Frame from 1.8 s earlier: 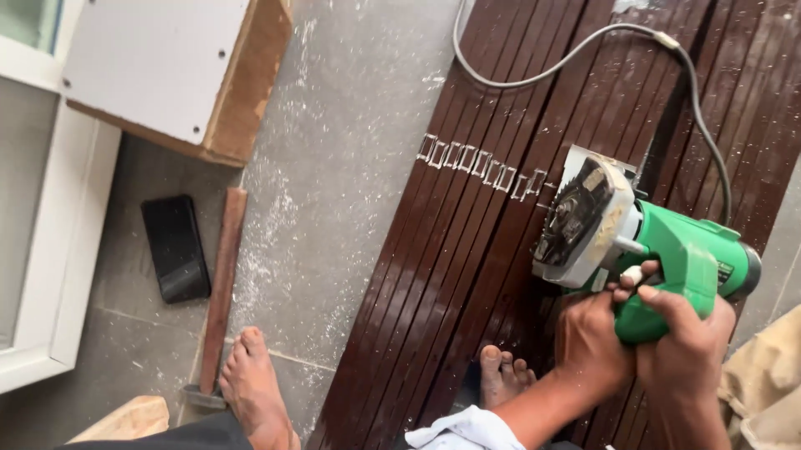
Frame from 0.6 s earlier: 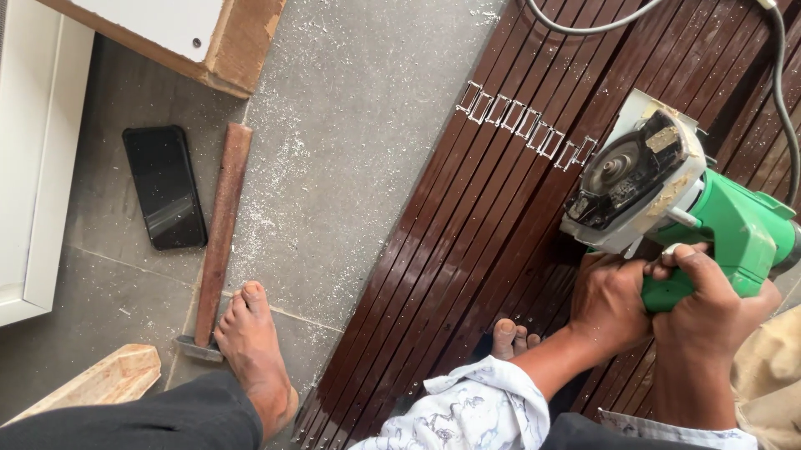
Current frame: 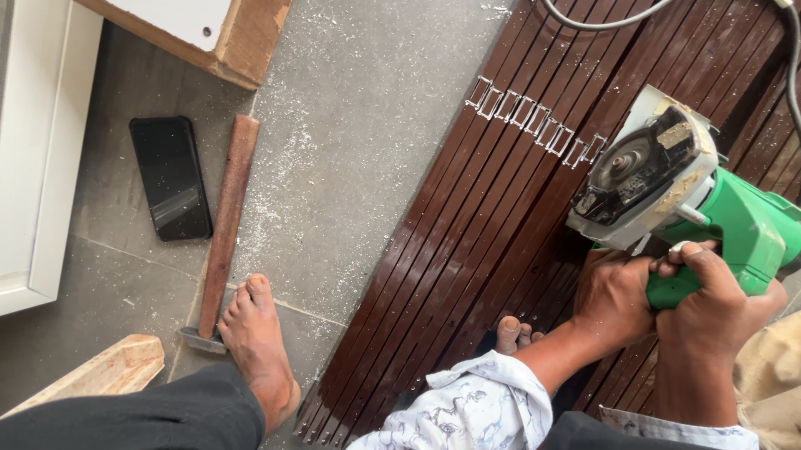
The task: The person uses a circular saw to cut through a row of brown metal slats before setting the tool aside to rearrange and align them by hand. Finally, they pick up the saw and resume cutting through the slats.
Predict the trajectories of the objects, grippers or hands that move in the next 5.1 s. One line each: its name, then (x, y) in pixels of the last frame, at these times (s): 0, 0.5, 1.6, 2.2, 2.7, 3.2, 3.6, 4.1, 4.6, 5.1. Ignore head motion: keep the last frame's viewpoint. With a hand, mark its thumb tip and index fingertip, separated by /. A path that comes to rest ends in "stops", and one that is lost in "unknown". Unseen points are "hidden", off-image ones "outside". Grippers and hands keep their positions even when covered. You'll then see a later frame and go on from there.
green circular saw: (688, 202) (686, 206) (694, 210) (693, 205) (707, 205) (709, 196) (707, 198) (707, 197) (712, 207) (710, 206)
left hand: (665, 293)/(652, 286) (669, 298)/(658, 287) (671, 303)/(658, 298) (671, 304)/(657, 295) (696, 308)/(686, 297) (693, 295)/(682, 289) (688, 291)/(677, 290) (688, 298)/(675, 290) (701, 310)/(694, 294) (698, 307)/(686, 297)
right hand: (695, 249)/(694, 253) (696, 258)/(697, 262) (704, 259)/(706, 258) (700, 260)/(706, 257) (734, 270)/(729, 268) (720, 256)/(733, 250) (723, 246)/(747, 230) (719, 252)/(729, 248) (734, 266)/(737, 262) (726, 257)/(742, 249)

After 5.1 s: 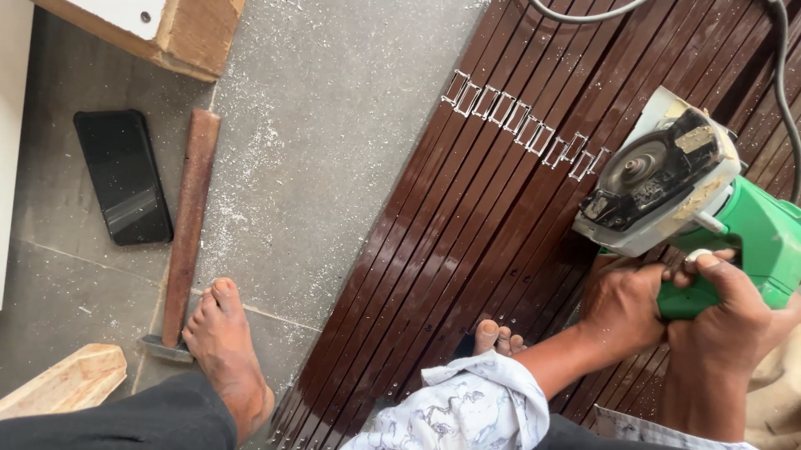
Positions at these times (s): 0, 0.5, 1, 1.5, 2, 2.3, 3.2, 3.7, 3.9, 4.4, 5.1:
green circular saw: (696, 202) (697, 204) (701, 205) (705, 207) (703, 206) (702, 205) (710, 216) (707, 214) (709, 214) (708, 214) (704, 221)
left hand: (681, 305)/(668, 295) (676, 301)/(666, 294) (684, 310)/(673, 298) (692, 311)/(684, 293) (688, 309)/(681, 293) (689, 310)/(680, 292) (707, 325)/(694, 310) (695, 326)/(685, 306) (695, 324)/(684, 307) (693, 317)/(683, 308) (696, 327)/(685, 310)
right hand: (712, 258)/(728, 250) (709, 262)/(724, 253) (721, 265)/(724, 258) (723, 265)/(732, 257) (720, 257)/(735, 247) (718, 256)/(738, 247) (737, 284)/(741, 282) (726, 281)/(729, 274) (727, 279)/(732, 275) (725, 279)/(730, 277) (722, 283)/(738, 271)

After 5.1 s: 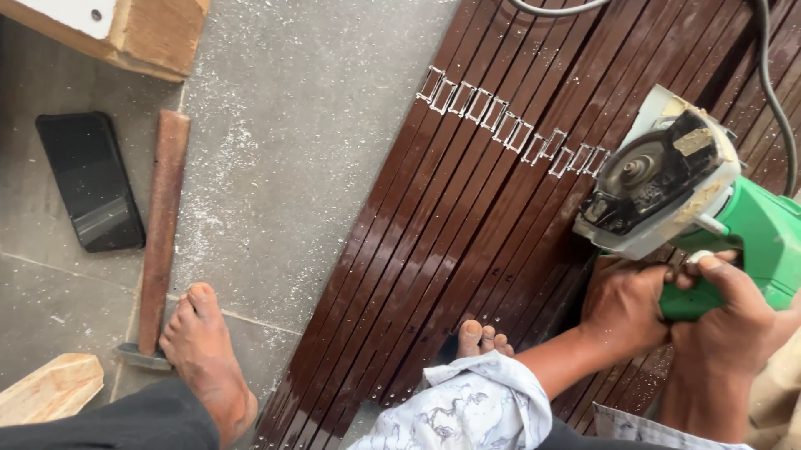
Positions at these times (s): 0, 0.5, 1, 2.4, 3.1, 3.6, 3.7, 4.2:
left hand: (686, 310)/(676, 294) (686, 307)/(679, 290) (699, 313)/(691, 295) (688, 325)/(679, 304) (687, 321)/(675, 307) (694, 325)/(686, 305) (689, 322)/(682, 304) (680, 321)/(674, 299)
right hand: (714, 266)/(729, 254) (713, 259)/(732, 248) (728, 269)/(735, 263) (723, 281)/(727, 275) (718, 280)/(718, 276) (730, 282)/(734, 280) (724, 282)/(728, 277) (710, 268)/(727, 258)

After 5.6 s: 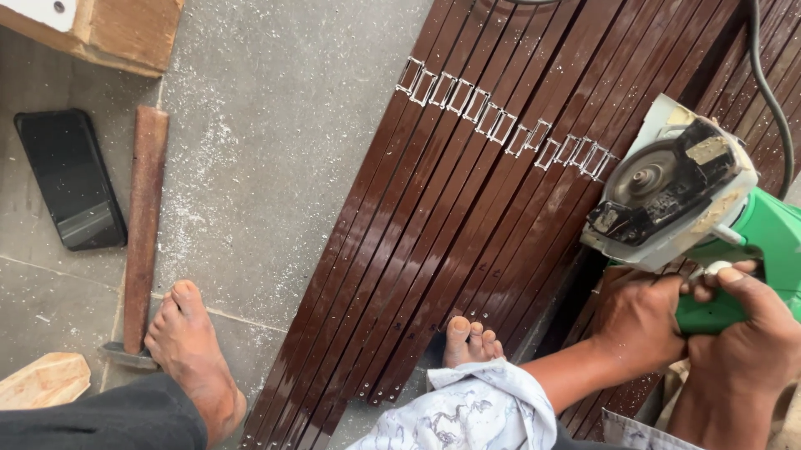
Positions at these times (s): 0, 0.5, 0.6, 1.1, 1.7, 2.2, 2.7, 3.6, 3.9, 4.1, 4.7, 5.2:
right hand: (733, 280)/(734, 275) (725, 276)/(728, 271) (723, 277)/(727, 272) (717, 274)/(727, 271) (738, 278)/(744, 275) (720, 274)/(724, 266) (717, 271)/(731, 269) (733, 281)/(737, 276) (727, 279)/(732, 274) (729, 279)/(733, 274) (721, 277)/(720, 271) (723, 277)/(721, 271)

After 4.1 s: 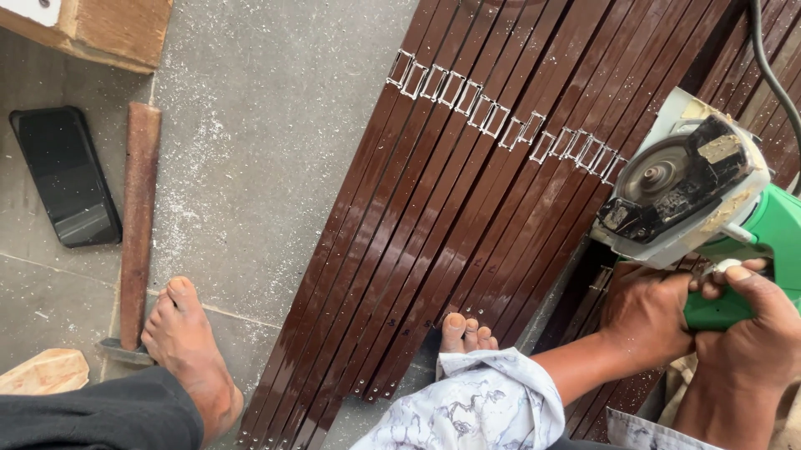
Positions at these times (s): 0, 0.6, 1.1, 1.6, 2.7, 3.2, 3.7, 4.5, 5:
green circular saw: (713, 209) (711, 209) (712, 208) (722, 201) hidden outside outside stops
row of brown metal slats: (497, 121) (497, 121) (497, 121) (497, 121) (497, 121) (497, 121) (497, 121) (497, 121) (524, 160)
left hand: (704, 328)/(694, 303) (697, 322)/(686, 305) (701, 320)/(686, 304) (715, 330)/(706, 301) outside outside (412, 115)/(423, 85) (261, 29)/(251, 20) (442, 126)/(403, 85)
right hand: (740, 279)/(745, 274) (732, 277)/(730, 270) (733, 277)/(731, 270) (767, 284)/(775, 278) (768, 370)/outside (565, 407)/(584, 381) (542, 394)/(592, 376) (618, 293)/(675, 310) (515, 283)/(582, 274)

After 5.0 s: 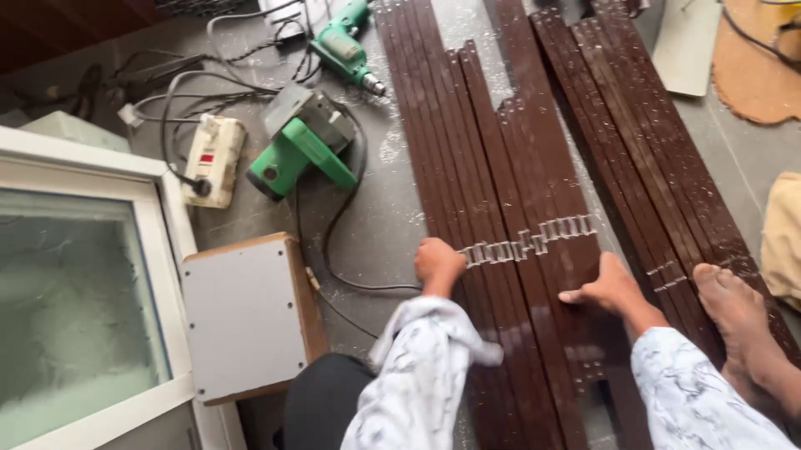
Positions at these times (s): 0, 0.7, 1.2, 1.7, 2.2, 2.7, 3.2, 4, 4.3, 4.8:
row of brown metal slats: (519, 231) (504, 227) (498, 229) (485, 238) (472, 239) (474, 236) (470, 245) (483, 232) stops
narrow bunch of brown metal slats: (648, 256) (648, 256) (648, 256) (648, 256) (648, 256) (648, 256) (648, 256) (654, 262) (655, 253) (609, 243)
left hand: (464, 254)/(435, 250) (465, 231)/(425, 241) (461, 256)/(423, 267) (447, 271)/(410, 276) (439, 274)/(401, 277) (434, 264)/(395, 272) (427, 267)/(387, 274) (510, 266)/(506, 251) (574, 289)/(557, 288) (575, 270)/(580, 258)
right hand: (566, 297)/(599, 265) (552, 273)/(587, 266) (544, 285)/(582, 259) (546, 304)/(566, 270) (543, 303)/(564, 264) (533, 299)/(560, 259) (776, 162)/outside (665, 338)/(722, 327) (669, 330)/(723, 319) (609, 322)/(648, 311)

